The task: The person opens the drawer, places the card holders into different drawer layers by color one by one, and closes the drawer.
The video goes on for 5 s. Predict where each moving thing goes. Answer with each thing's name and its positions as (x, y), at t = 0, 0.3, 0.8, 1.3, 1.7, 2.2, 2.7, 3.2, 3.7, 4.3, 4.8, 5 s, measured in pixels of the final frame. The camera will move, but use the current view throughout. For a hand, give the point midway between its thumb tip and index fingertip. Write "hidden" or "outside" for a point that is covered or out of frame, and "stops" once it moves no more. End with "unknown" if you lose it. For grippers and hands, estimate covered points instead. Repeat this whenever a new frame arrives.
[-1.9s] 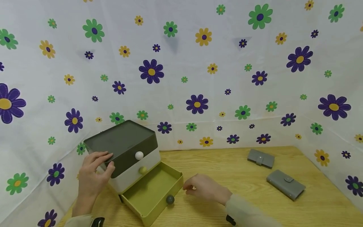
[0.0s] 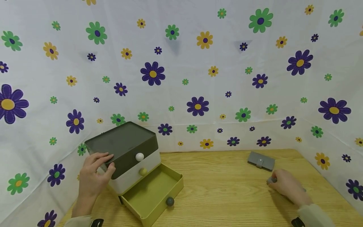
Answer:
larger gray card holder: (285, 187) (285, 187) (286, 187) (280, 186) (276, 184) (265, 183) (250, 181) (231, 180) (216, 175) (197, 173) (183, 175) (178, 176)
right hand: (259, 177) (269, 183) (274, 189) (270, 187) (266, 183) (256, 182) (243, 180) (225, 179) (212, 175) (194, 173) (181, 174) (177, 176)

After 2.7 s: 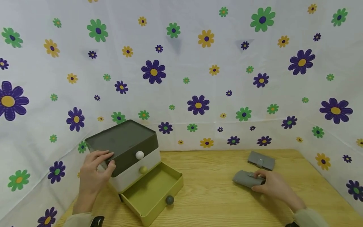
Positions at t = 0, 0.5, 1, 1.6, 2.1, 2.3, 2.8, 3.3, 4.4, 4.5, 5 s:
larger gray card holder: (250, 180) (231, 179) (216, 174) (197, 172) (182, 174) (178, 175) (165, 181) (152, 188) (140, 197) (140, 198) (142, 195)
right hand: (242, 179) (225, 178) (212, 174) (194, 171) (180, 173) (176, 175) (165, 180) (152, 185) (139, 189) (139, 188) (147, 180)

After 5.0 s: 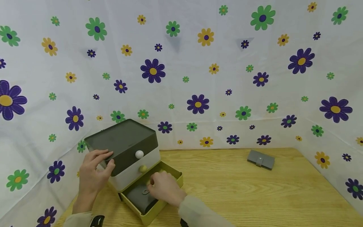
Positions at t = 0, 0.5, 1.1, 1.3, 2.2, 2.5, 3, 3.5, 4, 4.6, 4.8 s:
right hand: (148, 181) (151, 177) (163, 172) (169, 171) (201, 166) (210, 166) (223, 164) (236, 160) (250, 160) (253, 163) (254, 161)

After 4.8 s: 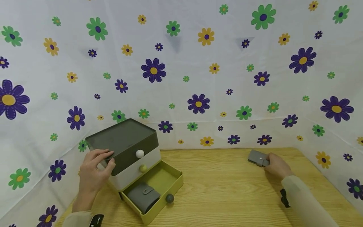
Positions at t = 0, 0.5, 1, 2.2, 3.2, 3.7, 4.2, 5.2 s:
smaller gray card holder with snap: (261, 159) (260, 159) (259, 159) (248, 157) (212, 155) (193, 160) (178, 164) (167, 174)
right hand: (255, 161) (253, 162) (252, 162) (242, 159) (209, 157) (193, 161) (179, 164) (167, 170)

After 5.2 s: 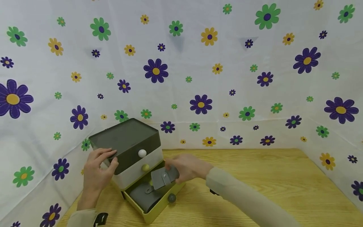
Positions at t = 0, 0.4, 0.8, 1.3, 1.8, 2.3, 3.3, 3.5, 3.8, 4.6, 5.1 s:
olive green drawer with dark knob: (155, 191) (155, 191) (155, 191) (155, 191) (155, 191) (155, 191) (155, 192) (153, 191) (151, 189) (147, 186) (145, 186)
smaller gray card holder with snap: (164, 177) (164, 178) (161, 182) (169, 187) (168, 183) (168, 183) (168, 183) (168, 183) (168, 183) (168, 183) hidden
right hand: (167, 172) (163, 176) (159, 174) (163, 168) (165, 173) (168, 183) (168, 196) (166, 194) (162, 190) (152, 184) (148, 179)

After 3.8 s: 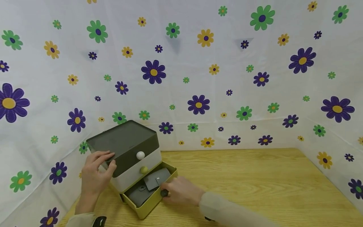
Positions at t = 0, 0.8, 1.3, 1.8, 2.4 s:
olive green drawer with dark knob: (149, 190) (145, 187) (143, 186) stops
right hand: (160, 190) (150, 184) (146, 180) (144, 178) (149, 174)

